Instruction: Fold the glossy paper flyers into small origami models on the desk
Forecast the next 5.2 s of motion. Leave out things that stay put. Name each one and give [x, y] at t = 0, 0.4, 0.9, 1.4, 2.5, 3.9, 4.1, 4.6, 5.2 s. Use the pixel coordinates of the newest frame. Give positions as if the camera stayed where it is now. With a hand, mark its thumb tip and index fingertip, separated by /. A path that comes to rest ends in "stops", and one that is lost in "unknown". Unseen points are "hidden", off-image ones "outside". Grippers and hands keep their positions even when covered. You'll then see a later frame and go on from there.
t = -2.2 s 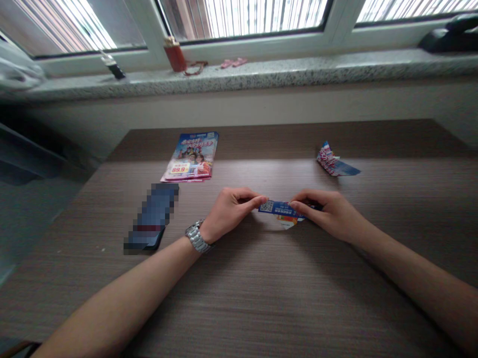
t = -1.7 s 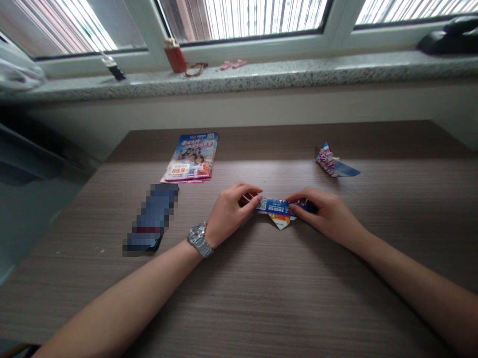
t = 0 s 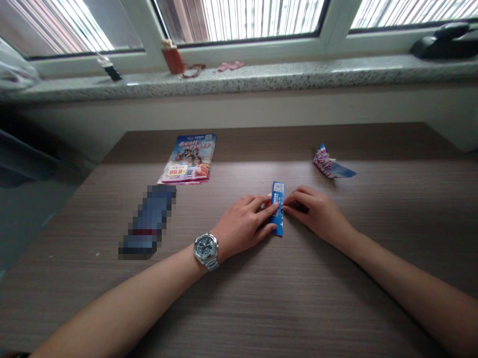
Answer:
left hand: [275, 226]/[281, 206] [273, 224]/[281, 207] [274, 225]/[281, 207] [273, 226]/[281, 207] [278, 235]/[281, 212] [266, 226]/[281, 212] [263, 219]/[279, 211] [271, 225]/[276, 206] [269, 220]/[275, 208]
right hand: [286, 208]/[285, 209] [286, 213]/[287, 216] [283, 230]/[285, 232] [285, 239]/[286, 238] [288, 205]/[288, 207] [289, 198]/[283, 193] [290, 214]/[279, 207] [290, 221]/[278, 216] [288, 215]/[278, 212]

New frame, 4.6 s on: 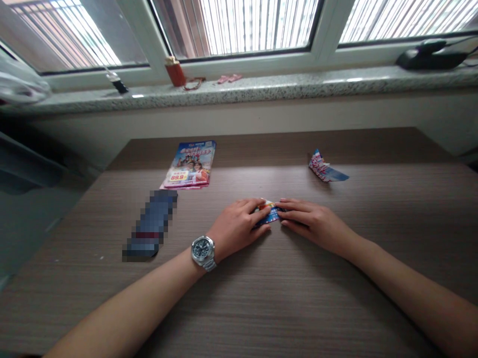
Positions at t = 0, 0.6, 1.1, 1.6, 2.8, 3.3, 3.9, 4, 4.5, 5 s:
small folded glossy multicolored flyer: [272, 212] [271, 210] [273, 205] [279, 202] [271, 210] [270, 216] [269, 216] [269, 217] [269, 213] [273, 214]
left hand: [269, 228]/[273, 209] [267, 223]/[272, 211] [263, 214]/[270, 206] [266, 212]/[272, 206] [263, 211]/[264, 211] [264, 216]/[265, 219] [259, 214]/[267, 212] [260, 215]/[274, 203] [261, 210]/[276, 204] [269, 212]/[277, 202]
right hand: [287, 224]/[275, 219] [285, 218]/[275, 215] [285, 220]/[275, 215] [280, 222]/[273, 213] [282, 224]/[276, 220] [278, 228]/[269, 221] [282, 225]/[273, 220] [283, 225]/[273, 219] [286, 221]/[275, 217] [294, 218]/[276, 212]

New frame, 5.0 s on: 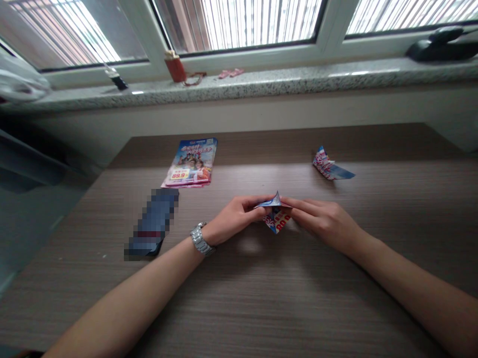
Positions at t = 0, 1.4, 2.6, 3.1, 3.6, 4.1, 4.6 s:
small folded glossy multicolored flyer: [276, 213] [278, 202] [279, 217] [283, 221] [273, 202] [280, 206] [280, 219]
left hand: [272, 211]/[280, 200] [267, 199]/[267, 201] [273, 205]/[271, 206] [276, 213]/[272, 214] [264, 198]/[258, 201] [270, 210]/[263, 199] [274, 219]/[273, 210]
right hand: [297, 217]/[279, 211] [291, 202]/[286, 199] [290, 208]/[282, 202] [290, 207]/[281, 201] [293, 202]/[289, 194] [293, 202]/[288, 196] [288, 209]/[278, 201]

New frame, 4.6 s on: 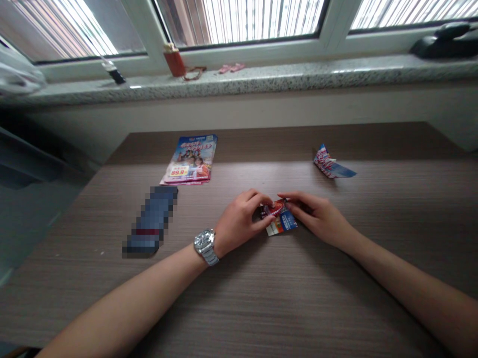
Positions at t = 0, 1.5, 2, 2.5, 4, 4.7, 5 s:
small folded glossy multicolored flyer: [280, 217] [275, 217] [275, 217] [272, 217] [273, 218] [281, 202] [279, 204]
left hand: [274, 217]/[273, 208] [277, 217]/[279, 200] [275, 217]/[278, 201] [271, 212]/[276, 199] [273, 212]/[274, 211] [271, 212]/[280, 205] [271, 216]/[278, 212]
right hand: [288, 207]/[279, 199] [282, 216]/[275, 206] [283, 218]/[274, 211] [281, 222]/[272, 212] [287, 216]/[274, 206] [290, 211]/[289, 204] [286, 217]/[285, 208]

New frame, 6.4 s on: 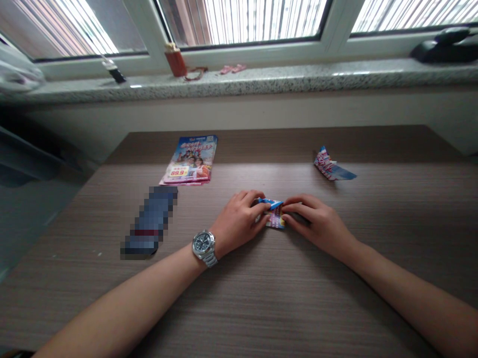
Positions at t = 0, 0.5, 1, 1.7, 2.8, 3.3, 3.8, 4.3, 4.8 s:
small folded glossy multicolored flyer: [274, 213] [275, 219] [274, 218] [273, 217] [274, 221] [272, 222] stops
right hand: [287, 218]/[282, 215] [283, 221]/[279, 217] [279, 218]/[278, 212] [281, 216]/[276, 207] [283, 223]/[271, 212] [281, 226]/[269, 212] [281, 226]/[268, 215] stops

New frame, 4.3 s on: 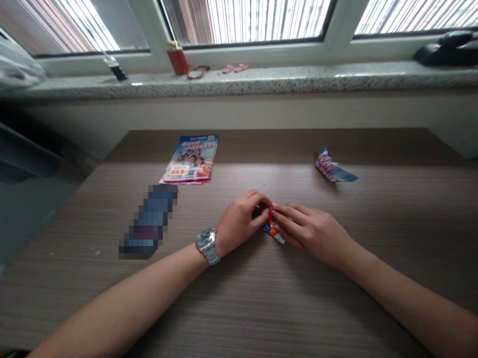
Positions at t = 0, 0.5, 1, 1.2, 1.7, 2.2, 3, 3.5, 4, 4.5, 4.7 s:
small folded glossy multicolored flyer: [273, 225] [272, 225] [271, 223] [274, 218] [277, 219] [278, 214] [276, 210] [276, 204] stops
left hand: [269, 210]/[272, 210] [268, 210]/[272, 210] [269, 211]/[274, 206] [270, 215]/[275, 205] [271, 221]/[277, 209] [274, 227]/[279, 204] [273, 231]/[284, 210] [273, 232]/[281, 210] [274, 239]/[282, 211] [272, 243]/[283, 212] [270, 243]/[284, 213]
right hand: [281, 229]/[268, 218] [280, 229]/[269, 217] [281, 232]/[270, 218] [286, 225]/[274, 216] [284, 222]/[274, 201] [283, 217]/[275, 194] [286, 215]/[276, 192] [288, 212]/[278, 191] [283, 219]/[275, 191] stops

